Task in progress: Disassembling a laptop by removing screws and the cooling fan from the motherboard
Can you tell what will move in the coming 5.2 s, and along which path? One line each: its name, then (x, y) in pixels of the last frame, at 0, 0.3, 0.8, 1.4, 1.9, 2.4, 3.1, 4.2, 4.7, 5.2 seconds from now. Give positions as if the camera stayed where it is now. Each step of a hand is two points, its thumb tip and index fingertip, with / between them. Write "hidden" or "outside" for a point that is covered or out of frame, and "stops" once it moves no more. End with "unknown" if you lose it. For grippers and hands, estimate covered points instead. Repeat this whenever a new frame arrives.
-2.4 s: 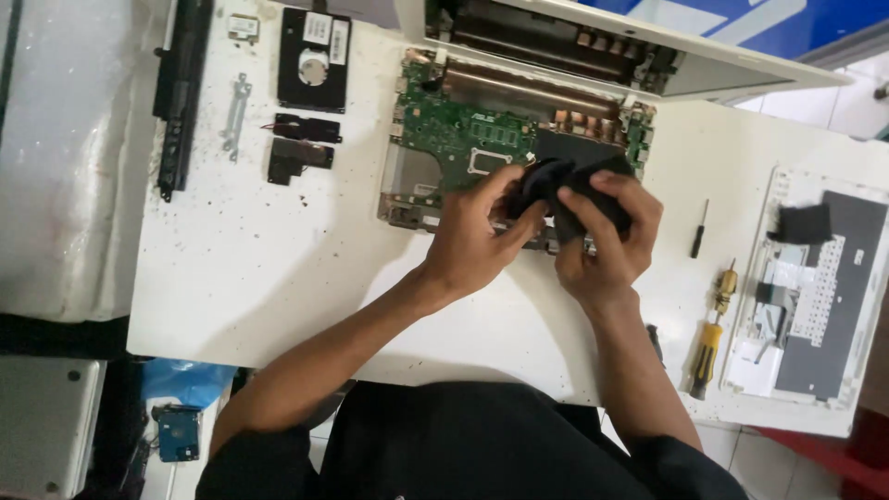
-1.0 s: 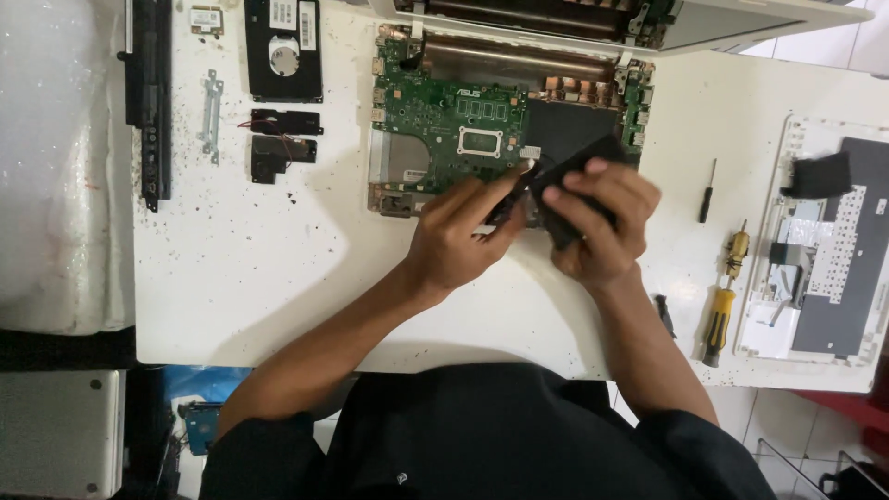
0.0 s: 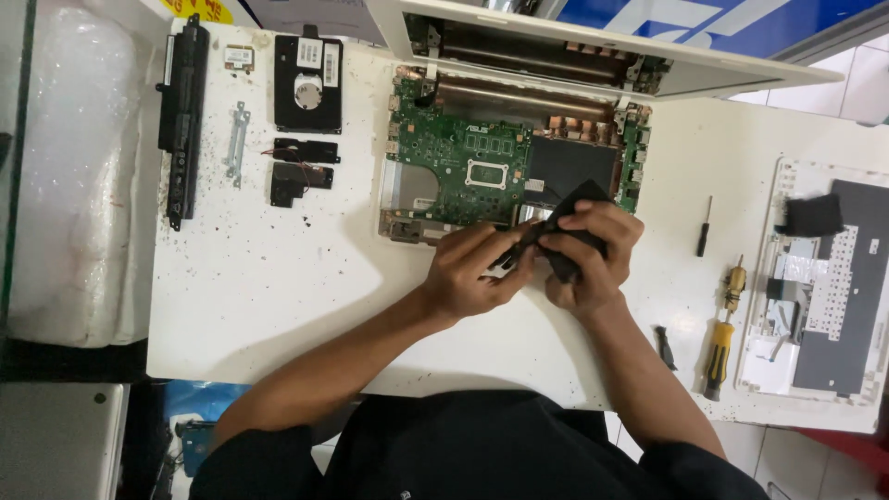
black laptop cooling fan: (511, 253) (517, 256) (516, 248) (521, 238) (531, 236) (542, 219) (537, 267) (551, 271) (547, 259) (553, 252)
black foam sponge pad: (575, 229) (582, 233) (581, 215) (591, 218) (590, 217) (583, 228) (577, 267) (603, 273) (607, 250) (621, 237)
left hand: (534, 242)/(534, 230) (535, 249)/(529, 244) (531, 243)/(530, 241) (530, 241)/(528, 233) (538, 239)/(526, 234) (536, 226)/(548, 208) (534, 273)/(533, 275) (548, 276)/(544, 280) (550, 265)/(547, 265) (554, 262)/(546, 262)
right hand: (551, 278)/(541, 241) (551, 282)/(545, 242) (559, 269)/(542, 226) (588, 247)/(564, 216) (582, 240)/(564, 220) (547, 248)/(550, 240) (545, 272)/(556, 259) (583, 265)/(581, 259) (581, 248)/(577, 248) (594, 240)/(588, 240)

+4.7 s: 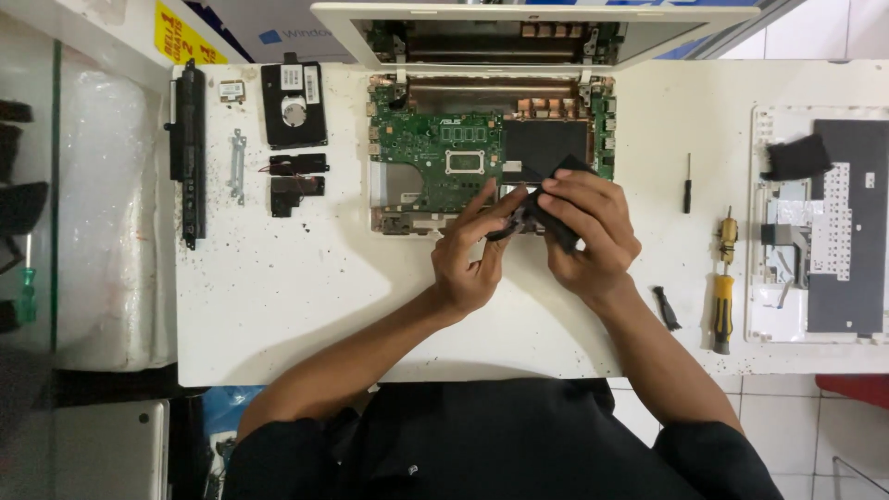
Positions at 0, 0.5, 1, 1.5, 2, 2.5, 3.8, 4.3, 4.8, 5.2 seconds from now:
black laptop cooling fan: (510, 219) (514, 211) (510, 214) (508, 218) (503, 212) (503, 213) (485, 241) (481, 247) (492, 251) (482, 248)
black foam sponge pad: (561, 201) (575, 190) (572, 202) (560, 204) (546, 208) (573, 204) (538, 219) (541, 222) (552, 215) (534, 242)
left hand: (514, 225)/(510, 224) (516, 221)/(508, 221) (512, 220)/(502, 218) (510, 225)/(502, 220) (510, 224)/(500, 214) (512, 223)/(506, 224) (506, 242)/(487, 251) (510, 235)/(493, 246) (515, 235)/(505, 242) (507, 229)/(506, 220)
right hand: (538, 203)/(534, 204) (552, 196)/(544, 196) (555, 203)/(541, 202) (536, 212)/(524, 212) (532, 212)/(524, 206) (550, 211)/(539, 209) (510, 253)/(512, 223) (513, 231)/(506, 229) (525, 240)/(516, 230) (515, 253)/(511, 241)

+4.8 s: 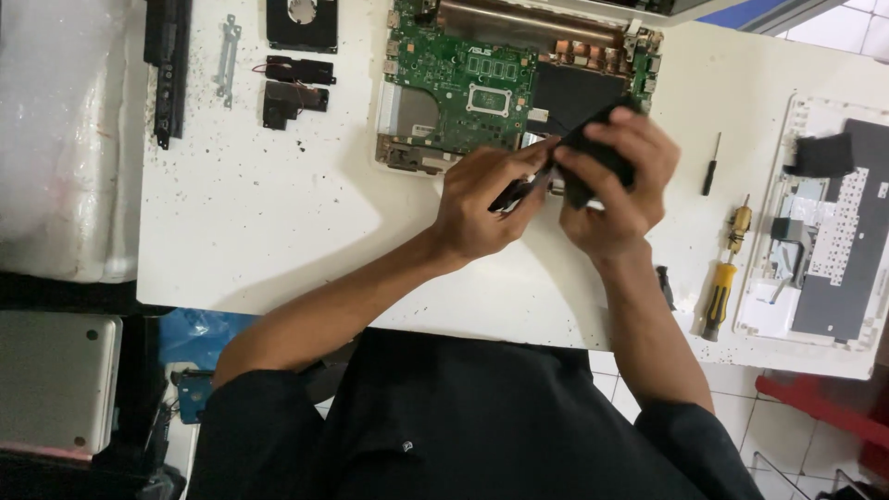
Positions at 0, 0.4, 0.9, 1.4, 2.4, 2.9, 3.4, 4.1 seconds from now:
black laptop cooling fan: (520, 187) (507, 185) (509, 184) (507, 182) (511, 191) (520, 136) (531, 146) (529, 130)
black foam sponge pad: (597, 153) (569, 183) (561, 184) (555, 173) (566, 176) (589, 146) (600, 136) (578, 150)
left hand: (549, 172)/(538, 178) (538, 168)/(542, 154) (538, 172)/(539, 157) (534, 176)/(530, 169) (535, 187)/(536, 170) (504, 128)/(526, 111) (507, 139)/(540, 105) (492, 124)/(538, 94)
right hand: (562, 177)/(551, 167) (547, 192)/(541, 181) (546, 201)/(532, 186) (529, 193)/(527, 179) (547, 183)/(542, 174) (585, 147)/(583, 133) (582, 156)/(564, 129) (574, 149)/(548, 146)

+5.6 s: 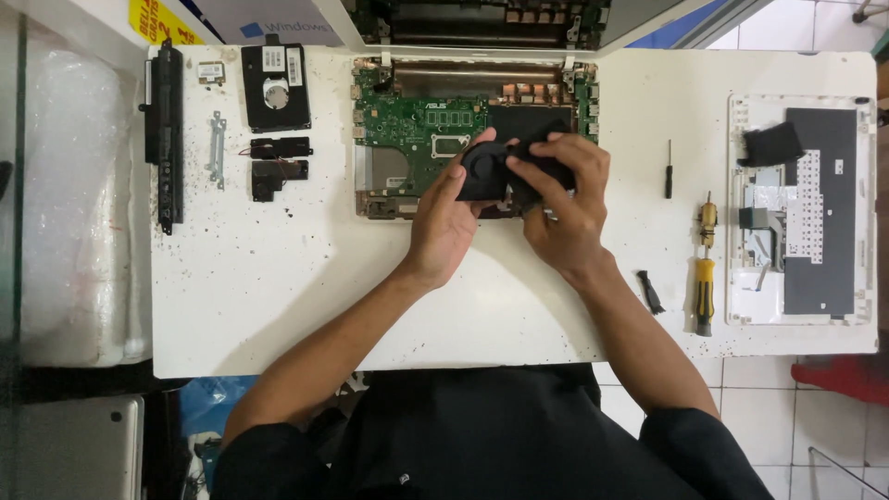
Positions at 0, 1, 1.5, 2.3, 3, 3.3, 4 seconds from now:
black laptop cooling fan: (485, 171) (489, 178) (492, 185) (495, 201) (487, 184) stops
black foam sponge pad: (543, 164) (554, 164) (560, 170) (574, 168) (564, 181) (540, 191) (544, 201)
left hand: (461, 168)/(489, 132) (468, 168)/(498, 135) (471, 168)/(508, 144) (490, 169)/(516, 170) (473, 161)/(504, 148) (474, 166)/(496, 144) (485, 181)/(487, 155)
right hand: (538, 181)/(504, 173) (533, 175)/(532, 162) (534, 197)/(533, 185) (540, 208)/(537, 198) (545, 197)/(542, 181) (521, 193)/(519, 185) (549, 193)/(539, 186)

